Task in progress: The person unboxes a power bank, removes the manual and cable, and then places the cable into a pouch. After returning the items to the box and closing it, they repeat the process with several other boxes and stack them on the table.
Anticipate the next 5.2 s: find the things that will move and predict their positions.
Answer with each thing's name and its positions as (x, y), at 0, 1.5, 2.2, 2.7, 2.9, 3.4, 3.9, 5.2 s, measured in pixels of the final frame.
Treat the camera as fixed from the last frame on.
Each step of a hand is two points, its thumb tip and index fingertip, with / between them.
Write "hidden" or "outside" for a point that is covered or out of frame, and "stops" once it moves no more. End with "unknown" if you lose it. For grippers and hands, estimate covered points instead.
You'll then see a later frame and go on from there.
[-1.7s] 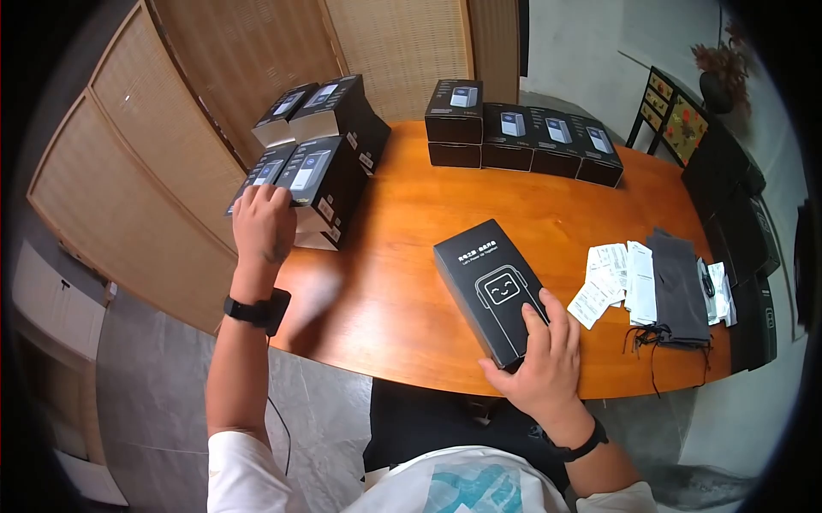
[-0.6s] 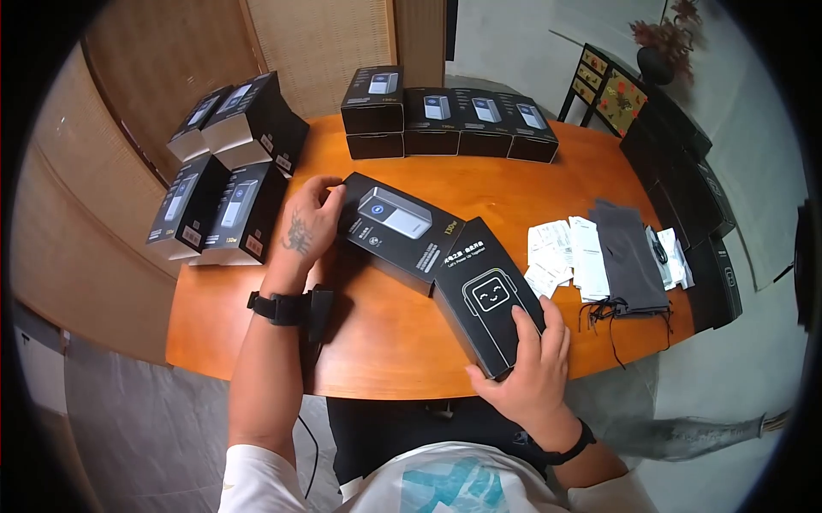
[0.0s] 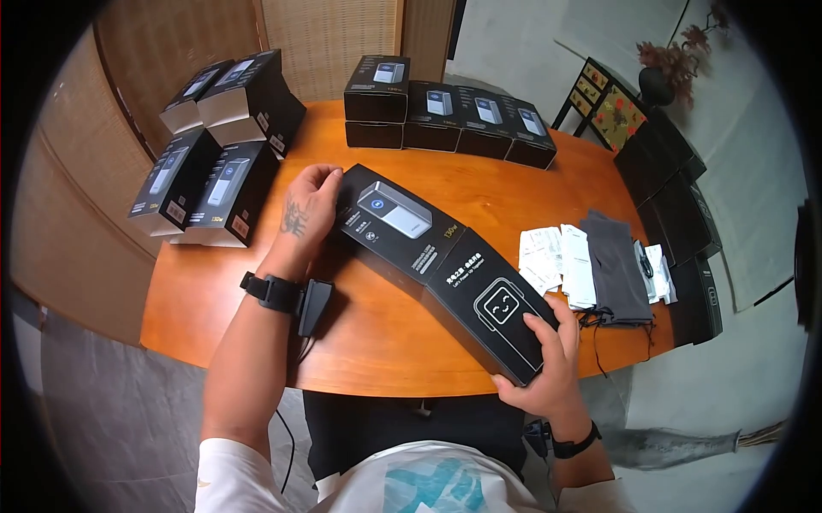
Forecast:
black printed power bank sleeve: (396, 223) (435, 258) (479, 122) (436, 89) stops
black box with robot drawing: hidden hidden hidden hidden hidden (673, 139) (689, 144) (428, 200)
left hand: (338, 169)/(338, 173) (400, 214)/(404, 193) (372, 182)/(373, 181) (370, 187)/(370, 188) (375, 186)/(374, 187) (377, 190)/(379, 191) (373, 197)/(376, 194) (362, 203)/(373, 168)
right hand: (500, 376)/(528, 317) (430, 344)/(474, 254) (488, 166)/(533, 121) (415, 126)/(454, 89) (423, 123)/(447, 85) (458, 126)/(469, 90) (641, 113)/(647, 106) (447, 246)/(476, 179)

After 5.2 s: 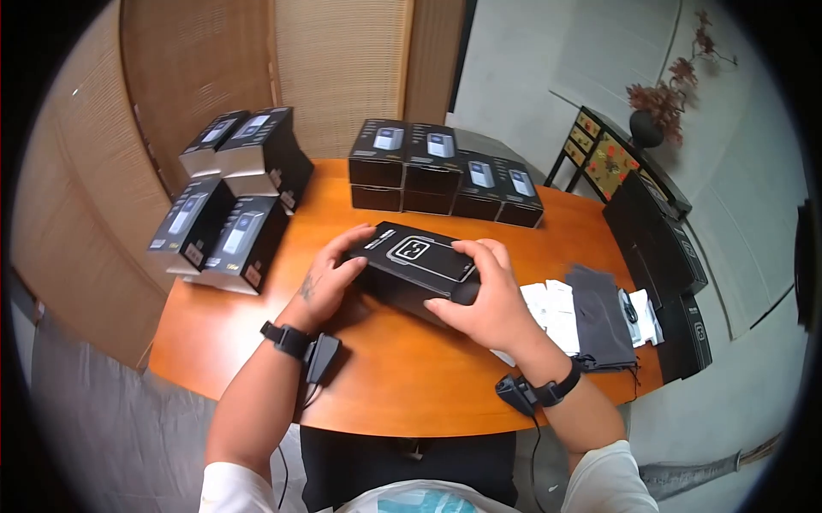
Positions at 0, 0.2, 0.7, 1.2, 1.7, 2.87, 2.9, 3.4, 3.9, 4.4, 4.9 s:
black box with robot drawing: (416, 267) (404, 263) (435, 265) (407, 309) (399, 313) (413, 332) (412, 331) (413, 335) (427, 334) (429, 333) (437, 331)
small white card: (510, 342) (510, 342) (510, 342) (510, 342) (509, 348) (476, 329) (465, 347) (457, 331) (451, 328) (439, 341) (448, 341)
left hand: (363, 264)/(373, 232) (364, 269)/(374, 230) (384, 284)/(388, 232) (359, 241)/(375, 246) (357, 244)/(350, 237) (397, 296)/(391, 282) (395, 292)/(393, 278) (368, 304)/(380, 283) (370, 332)/(397, 285) (371, 331)/(401, 288) (394, 310)/(401, 288)
right hand: (434, 304)/(460, 245) (432, 305)/(459, 240) (445, 346)/(479, 245) (513, 282)/(511, 254) (513, 344)/(513, 331) (480, 324)/(485, 321) (469, 342)/(481, 340) (460, 328)/(462, 322) (447, 319)/(445, 319) (440, 336)/(433, 320) (559, 305)/(568, 289)

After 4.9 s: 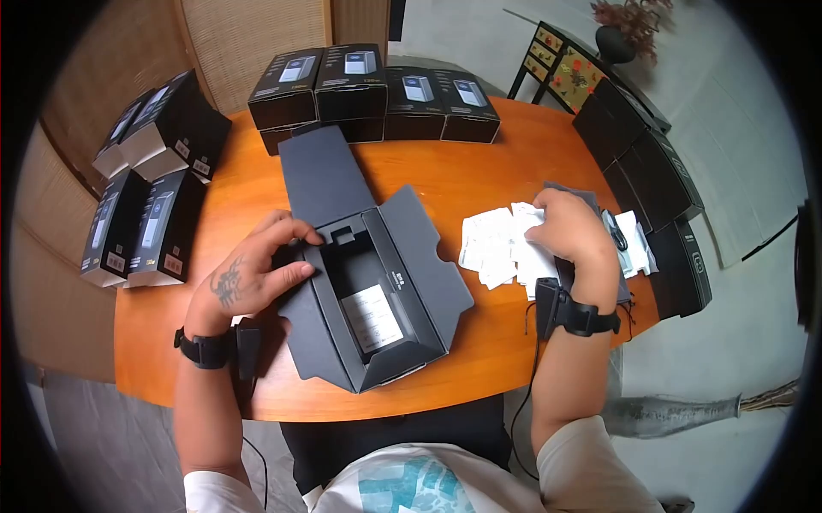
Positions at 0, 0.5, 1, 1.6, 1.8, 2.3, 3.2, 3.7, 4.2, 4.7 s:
black box with robot drawing: (367, 294) (365, 296) (369, 295) (366, 295) (367, 294) (368, 308) (364, 312) (368, 313) (370, 311) (373, 308)
long white manual leaflet: (533, 246) (534, 240) (530, 244) (535, 237) (547, 192) (373, 286) (355, 317) (364, 310) (369, 317) (371, 320)
right hand: (532, 235)/(541, 213) (533, 225)/(548, 185) (516, 244)/(539, 209) (538, 212)/(551, 201) (559, 160)/(564, 154) (378, 231)/(382, 219) (358, 255)/(354, 256) (372, 272)/(362, 255) (378, 336)/(385, 317) (408, 323)/(412, 309)

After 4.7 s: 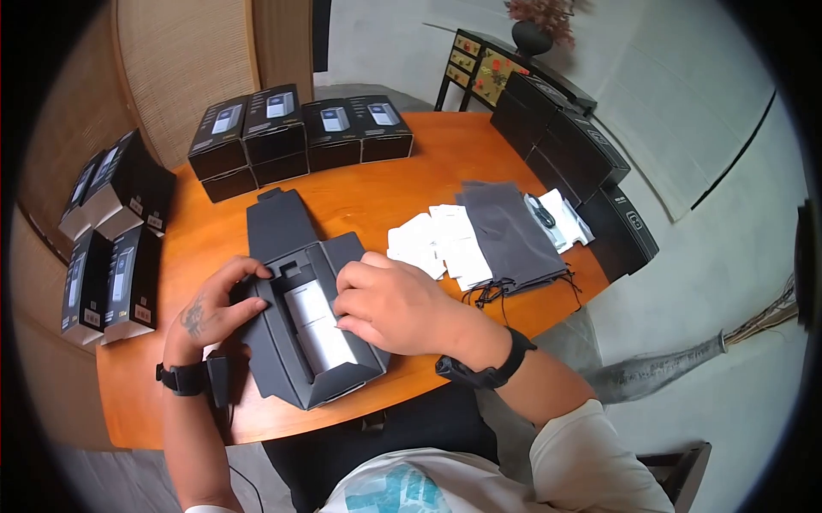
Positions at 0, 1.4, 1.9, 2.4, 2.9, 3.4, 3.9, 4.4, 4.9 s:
black box with robot drawing: (316, 321) (313, 321) (261, 352) stops
coiled black cable: (541, 212) (536, 237) (258, 189) (231, 287) (218, 288) hidden hidden hidden hidden
gray drawstring pouch: (509, 236) (505, 234) (259, 274) (257, 268) (221, 311) (187, 269) (211, 175) (230, 175) (257, 263)
left hand: (262, 307)/(263, 280) (263, 306)/(262, 275) (242, 269)/(177, 204) (230, 285)/(219, 255) (188, 345)/(186, 297) (147, 358)/(163, 317) (150, 313)/(176, 239) (166, 254)/(167, 208) (114, 299)/(202, 239)
right hand: (345, 327)/(346, 313) (555, 252)/(550, 246) (304, 241)/(278, 220) (271, 328)/(260, 315) (245, 367)/(220, 317) (175, 305)/(163, 286) (122, 148)/(134, 131) (244, 142)/(274, 75) (243, 269)/(232, 245)

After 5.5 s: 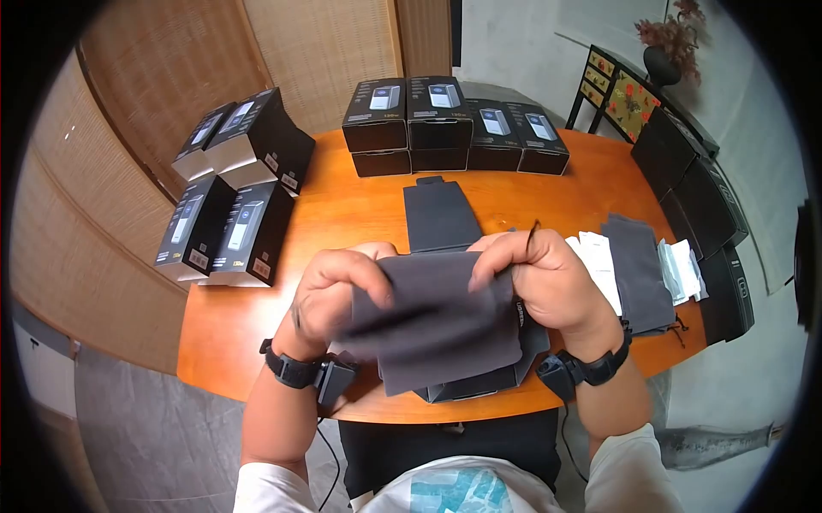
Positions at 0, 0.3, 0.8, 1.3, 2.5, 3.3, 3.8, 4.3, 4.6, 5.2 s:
black box with robot drawing: (465, 381) (465, 381) (465, 381) (465, 381) (465, 381) (473, 325) (465, 331) (452, 318) (456, 324) (454, 325)
gray drawstring pouch: (434, 318) (435, 288) (457, 273) (477, 253) (480, 301) (461, 334) (460, 337) hidden hidden hidden
left hand: (373, 289)/(399, 279) (361, 294)/(396, 262) (442, 302)/(420, 210) (445, 260)/(448, 243) (458, 295)/(470, 248) (448, 310)/(458, 288) (401, 296)/(401, 296) (436, 252)/(417, 212) (414, 262)/(426, 240) (419, 274)/(431, 274)
right hand: (494, 274)/(469, 281) (499, 269)/(478, 234) (496, 263)/(487, 201) (485, 265)/(504, 198) (488, 289)/(482, 250) (498, 237)/(507, 235) (472, 279)/(469, 276) (473, 264)/(500, 211) (483, 269)/(494, 229) (465, 410)/(432, 358)

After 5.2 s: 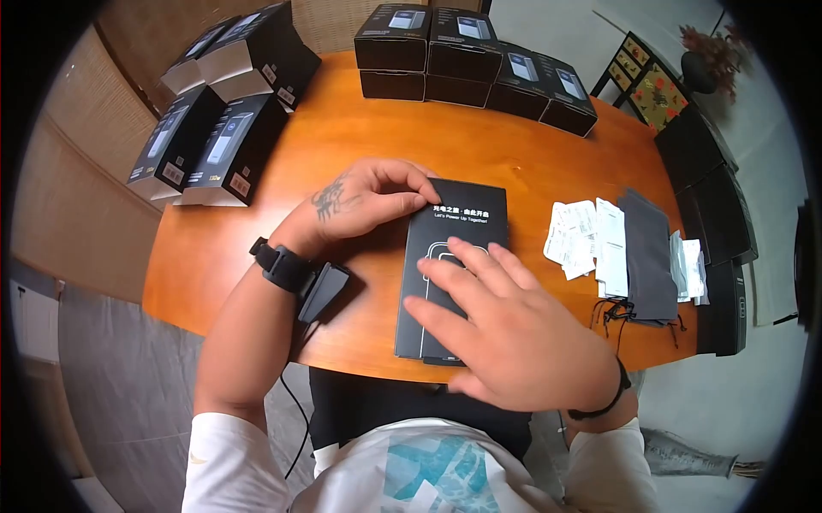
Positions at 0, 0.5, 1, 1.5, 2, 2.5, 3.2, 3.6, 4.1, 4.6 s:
black box with robot drawing: (452, 269) (450, 243) (441, 230) (445, 197) (442, 196) (478, 181) (500, 182) (492, 184) (510, 181) (497, 200)
black printed power bank sleeve: (176, 140) (176, 140) (176, 140) (176, 140) (176, 139) (311, 177) (358, 181) (355, 156) (360, 164) (370, 172)
left hand: (420, 204)/(434, 206) (418, 187)/(431, 180) (410, 173)/(418, 158) (300, 138)/(305, 126) (133, 174)/(133, 170) (374, 185)/(375, 178) (333, 135)/(304, 122) (293, 124)/(292, 108) (298, 138)/(303, 122) (301, 128)/(314, 113)
right hand: (455, 373)/(424, 305) (441, 330)/(411, 263) (437, 312)/(409, 234) (467, 274)/(460, 191) (468, 276)/(460, 195) (486, 259)/(500, 177) (500, 260)/(521, 179) (506, 261)/(511, 173) (556, 254)/(555, 146) (548, 272)/(535, 166)

